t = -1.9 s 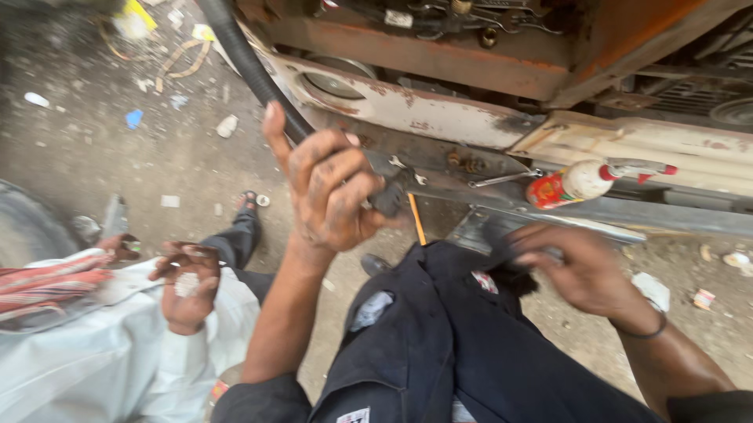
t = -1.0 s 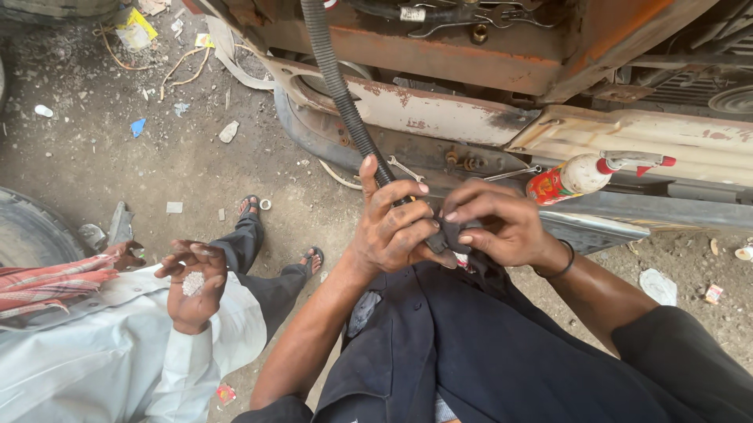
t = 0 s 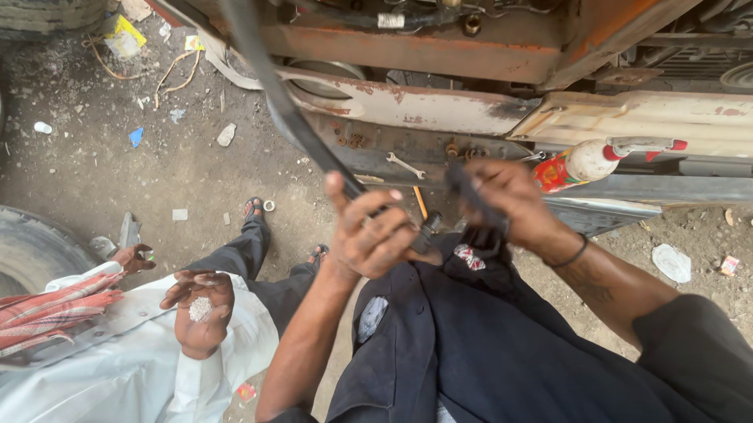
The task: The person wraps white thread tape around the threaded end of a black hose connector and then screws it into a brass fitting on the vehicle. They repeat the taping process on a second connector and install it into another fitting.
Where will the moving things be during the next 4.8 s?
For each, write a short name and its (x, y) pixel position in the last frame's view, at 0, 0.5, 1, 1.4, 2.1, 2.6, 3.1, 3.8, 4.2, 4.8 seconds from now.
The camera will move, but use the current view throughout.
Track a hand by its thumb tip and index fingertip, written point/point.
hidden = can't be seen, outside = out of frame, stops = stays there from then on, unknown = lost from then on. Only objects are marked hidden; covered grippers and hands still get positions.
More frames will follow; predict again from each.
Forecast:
black corrugated hose with connector: (294, 120) (208, 80) outside outside hidden hidden hidden hidden hidden hidden
red spool of white thread tape: hidden outside (316, 10) (270, 73) (254, 303) outside (393, 419) (420, 353) (434, 330) (442, 293)
dark cloth rag: (480, 229) (516, 316) stops
left hand: (444, 260)/(409, 233) (391, 138)/(369, 133) (391, 182)/(376, 143) (217, 264)/(231, 252) (378, 267)/(340, 229) (405, 319)/(401, 307) (376, 301)/(379, 291) (384, 275)/(390, 270) (391, 258)/(397, 255) (394, 254)/(400, 249)
right hand: (480, 189)/(461, 182) (445, 170)/(446, 156) (340, 22)/outside (323, 70)/(316, 57) (394, 234)/(383, 226) (443, 296)/(441, 289) (447, 285)/(432, 275) (444, 259)/(432, 250) (440, 276)/(436, 258) (443, 251)/(446, 248)

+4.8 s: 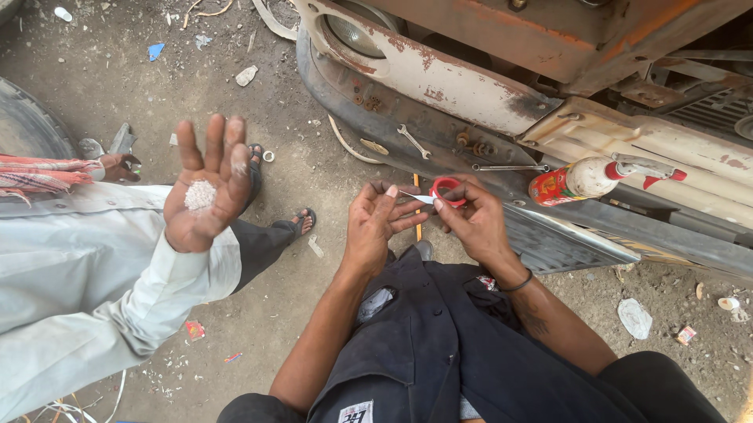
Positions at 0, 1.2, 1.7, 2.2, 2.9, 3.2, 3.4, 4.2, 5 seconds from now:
red spool of white thread tape: (447, 193) (442, 198) (434, 201) (435, 216) (443, 247) (453, 210) (458, 213) (451, 227) (455, 214)
left hand: (390, 189)/(396, 189) (420, 211)/(419, 205) (418, 215)/(413, 205) (417, 221)/(408, 211) (361, 196)/(357, 195) (361, 182)/(367, 197) (359, 180)/(366, 203) (400, 221)/(402, 208) (420, 215)/(420, 202)
right hand: (438, 203)/(441, 202) (436, 219)/(446, 208) (429, 215)/(437, 209) (426, 220)/(421, 206) (425, 251)/(423, 245) (460, 204)/(451, 200) (462, 205)/(455, 203) (435, 220)/(433, 217) (440, 205)/(436, 199)

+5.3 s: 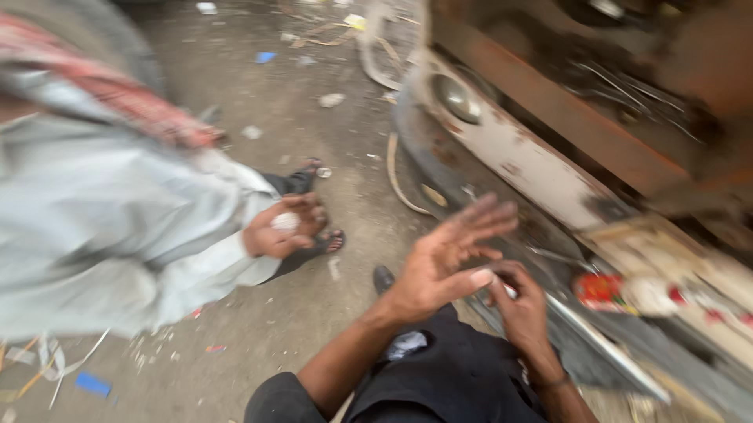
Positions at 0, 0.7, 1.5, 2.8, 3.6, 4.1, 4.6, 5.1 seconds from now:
black corrugated hose with connector: hidden outside outside outside outside outside outside (539, 97)
red spool of white thread tape: (506, 288) (505, 293) (504, 269) (494, 262) (567, 259) (685, 237) (658, 262) (661, 261)
left hand: (477, 274)/(485, 203) (494, 287)/(510, 234) (482, 273)/(481, 266) (475, 246)/(478, 257) (543, 213)/(540, 213) (716, 122)/(708, 112) (662, 116)/(703, 67) (655, 209)/(671, 180)
right hand: (490, 276)/(487, 270) (488, 284)/(486, 276) (491, 264)/(488, 260) (488, 256)/(490, 246) (579, 261)/(565, 256) (706, 242)/(684, 242) (663, 259)/(652, 261) (675, 263)/(657, 258)

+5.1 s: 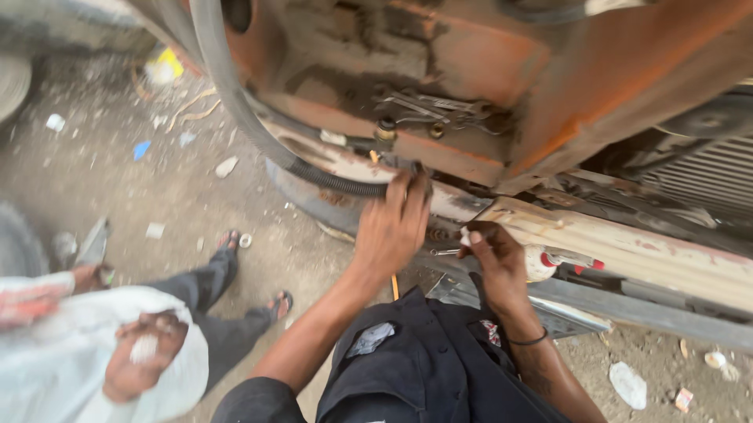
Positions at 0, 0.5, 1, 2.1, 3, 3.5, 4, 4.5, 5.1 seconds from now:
black corrugated hose with connector: (277, 153) (221, 198) (182, 212) (182, 161) (176, 165) (178, 159) (183, 156) (198, 137) (191, 134)
red spool of white thread tape: (468, 237) (430, 234) (424, 237) (334, 198) (286, 225) (281, 226) (275, 226) (273, 229) (287, 194)
left hand: (425, 204)/(420, 178) (368, 268)/(367, 234) (378, 235)/(367, 211) (260, 323)/(302, 226) (279, 338)/(298, 208) (318, 299)/(293, 221) (321, 293)/(293, 207) (327, 279)/(237, 248) (323, 285)/(263, 254)
right hand: (475, 236)/(468, 234) (438, 224)/(431, 223) (425, 222)/(422, 224) (327, 258)/(334, 227) (333, 341)/(271, 209) (342, 344)/(282, 214) (346, 344)/(276, 215) (320, 259)/(276, 219) (290, 230)/(288, 213)

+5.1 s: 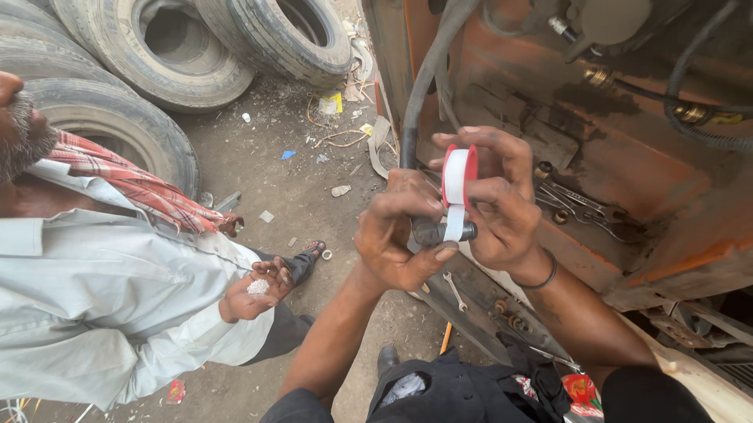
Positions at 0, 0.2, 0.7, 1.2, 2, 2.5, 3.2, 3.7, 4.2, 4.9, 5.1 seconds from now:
black corrugated hose with connector: (412, 118) (408, 116) (421, 114) (419, 124) (432, 123) (444, 106) (462, 122) (454, 127) (433, 118) (428, 119) (427, 122)
red spool of white thread tape: (459, 176) (457, 190) (486, 259) (547, 232) (465, 174) (437, 148) (482, 223) (469, 267) (450, 155) (446, 244) (452, 144)
left hand: (454, 250)/(430, 206) (465, 244)/(442, 209) (486, 232)/(467, 206) (485, 246)/(478, 219) (476, 253)/(466, 219) (442, 232)/(424, 203) (473, 206)/(458, 180) (469, 212)/(460, 185) (436, 207)/(429, 180) (440, 201)/(432, 175) (448, 211)/(439, 184)
right hand: (451, 200)/(449, 191) (455, 221)/(450, 210) (494, 284)/(477, 275) (607, 231)/(518, 215) (457, 216)/(459, 191) (422, 187)/(427, 163) (483, 240)/(478, 234) (467, 278)/(462, 273) (460, 188)/(443, 162) (444, 259)/(440, 253) (481, 130)/(446, 135)

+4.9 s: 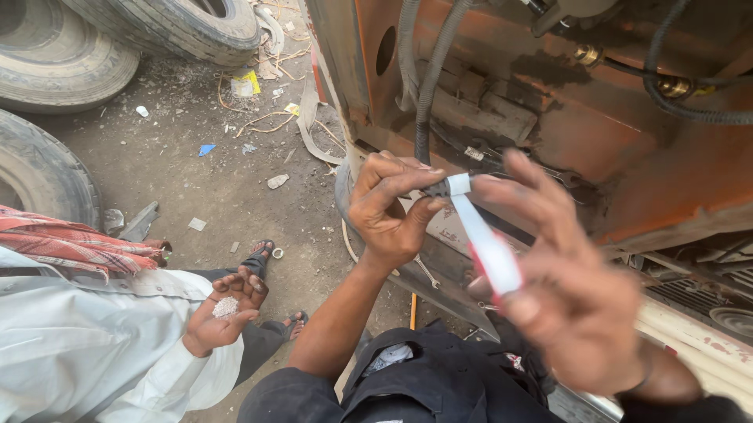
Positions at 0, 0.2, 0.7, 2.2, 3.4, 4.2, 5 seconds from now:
red spool of white thread tape: (497, 267) (507, 153) (448, 128) (488, 203) (472, 243) (453, 171) (460, 164)
left hand: (450, 202)/(435, 173) (457, 211)/(443, 182) (453, 233)/(442, 202) (462, 225)/(444, 196) (457, 212)/(442, 180) (450, 215)/(435, 186) (454, 223)/(441, 192)
right hand: (505, 289)/(485, 275) (565, 138)/(486, 138) (458, 173)/(434, 133) (539, 209)/(465, 206) (478, 264)/(460, 253) (454, 202)/(447, 188) (492, 181)/(448, 160)

